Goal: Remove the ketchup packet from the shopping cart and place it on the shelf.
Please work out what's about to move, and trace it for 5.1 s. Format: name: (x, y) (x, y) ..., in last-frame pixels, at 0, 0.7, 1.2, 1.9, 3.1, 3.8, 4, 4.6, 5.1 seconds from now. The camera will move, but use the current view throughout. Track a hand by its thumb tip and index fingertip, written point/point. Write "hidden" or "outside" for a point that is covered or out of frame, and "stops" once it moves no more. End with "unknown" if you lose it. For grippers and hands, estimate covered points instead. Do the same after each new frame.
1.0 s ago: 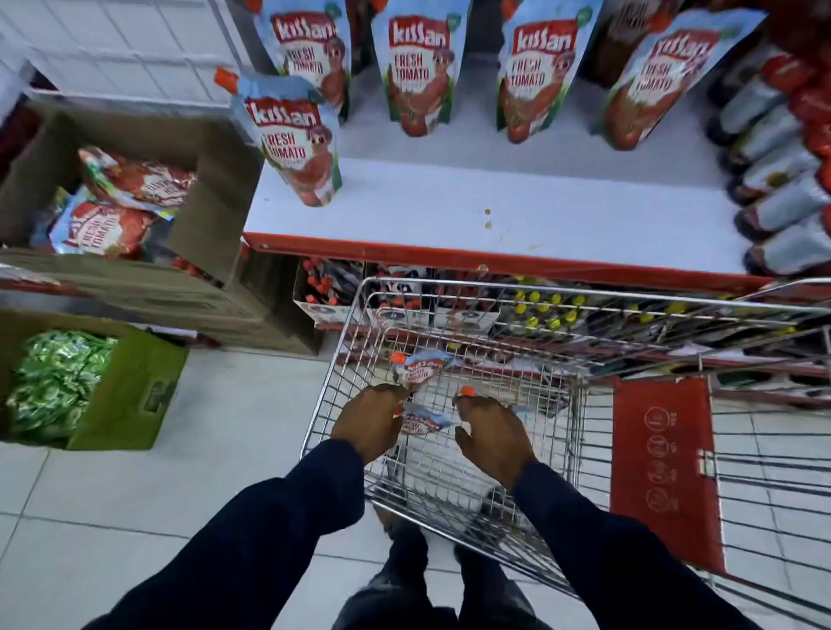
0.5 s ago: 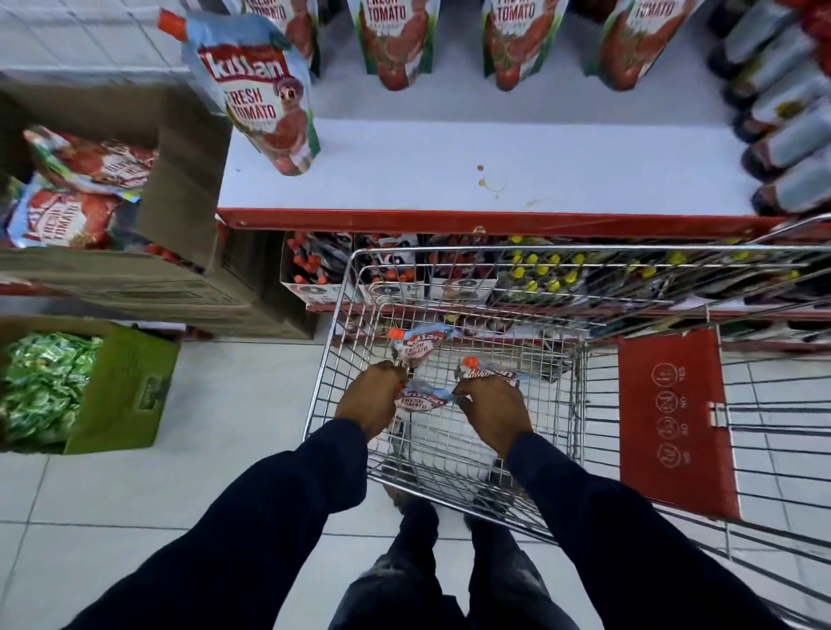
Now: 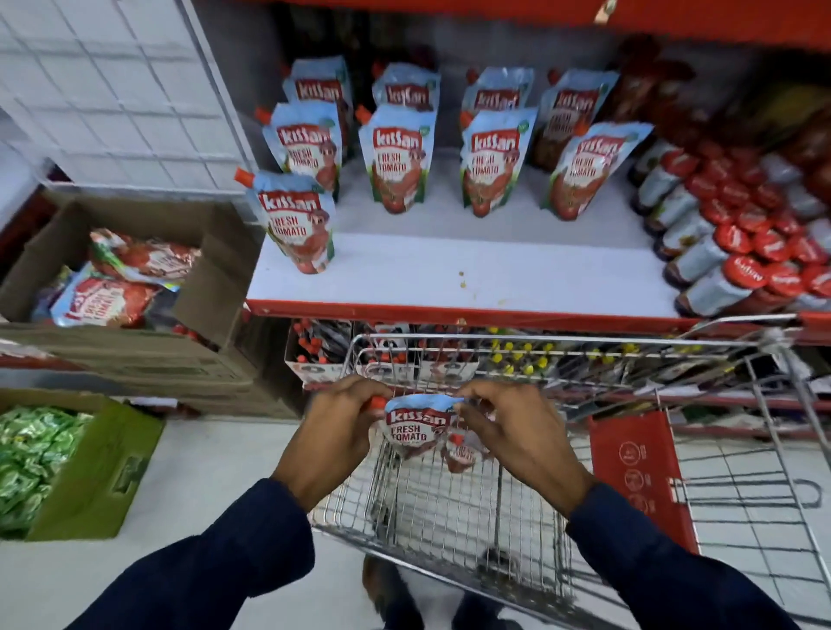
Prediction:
Kissan tomato ketchup pouch: (418, 425) (395, 236) (395, 228) stops
Kissan tomato ketchup pouch: (461, 452) (461, 452) (461, 452) (461, 452) (493, 454) (534, 289) (527, 248) (511, 230) (511, 235)
left hand: (373, 408)/(392, 396) (339, 204)/(354, 186) (355, 188)/(365, 176) (416, 356)/(426, 292) (442, 443)/(468, 424) (493, 258)/(506, 248) (488, 216)/(498, 203) (467, 198)/(482, 188) (486, 211)/(486, 180)
right hand: (460, 403)/(454, 399) (435, 195)/(437, 194) (430, 186)/(432, 186) (473, 353)/(491, 288) (534, 425)/(526, 432) (598, 234)/(586, 236) (594, 191)/(585, 196) (570, 176)/(565, 180) (568, 191)/(563, 178)

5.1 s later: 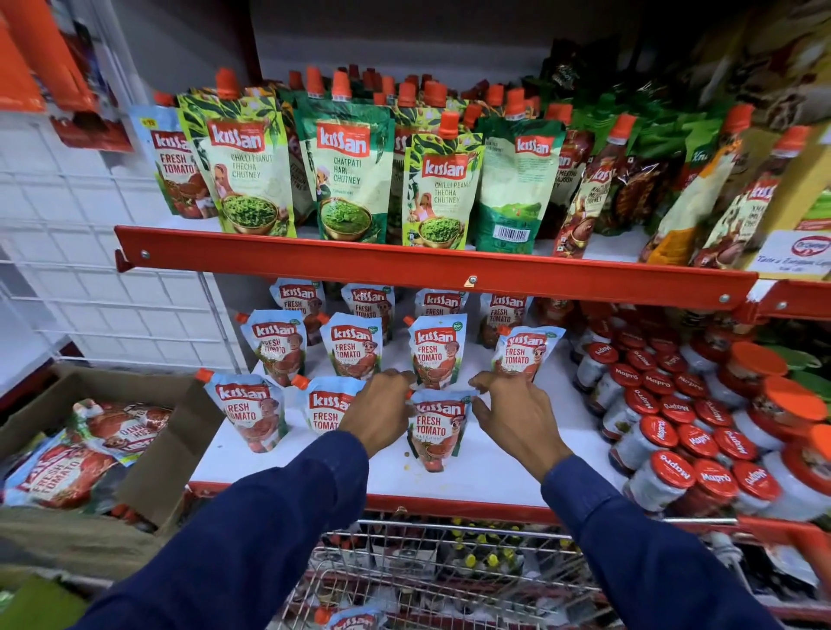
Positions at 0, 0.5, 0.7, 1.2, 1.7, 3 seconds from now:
Kissan tomato ketchup pouch: (355, 621) (355, 621) (355, 621) (347, 629) (363, 619) (557, 434)
left hand: (409, 408)/(412, 380) (373, 597)/(368, 510) outside/(339, 573) (311, 626)/outside (328, 602)/(339, 588) (523, 404)/(524, 396)
right hand: (477, 395)/(474, 382) (424, 568)/(432, 490) (398, 625)/(397, 557) (381, 617)/(377, 612) (408, 585)/(401, 584) (599, 403)/(591, 404)

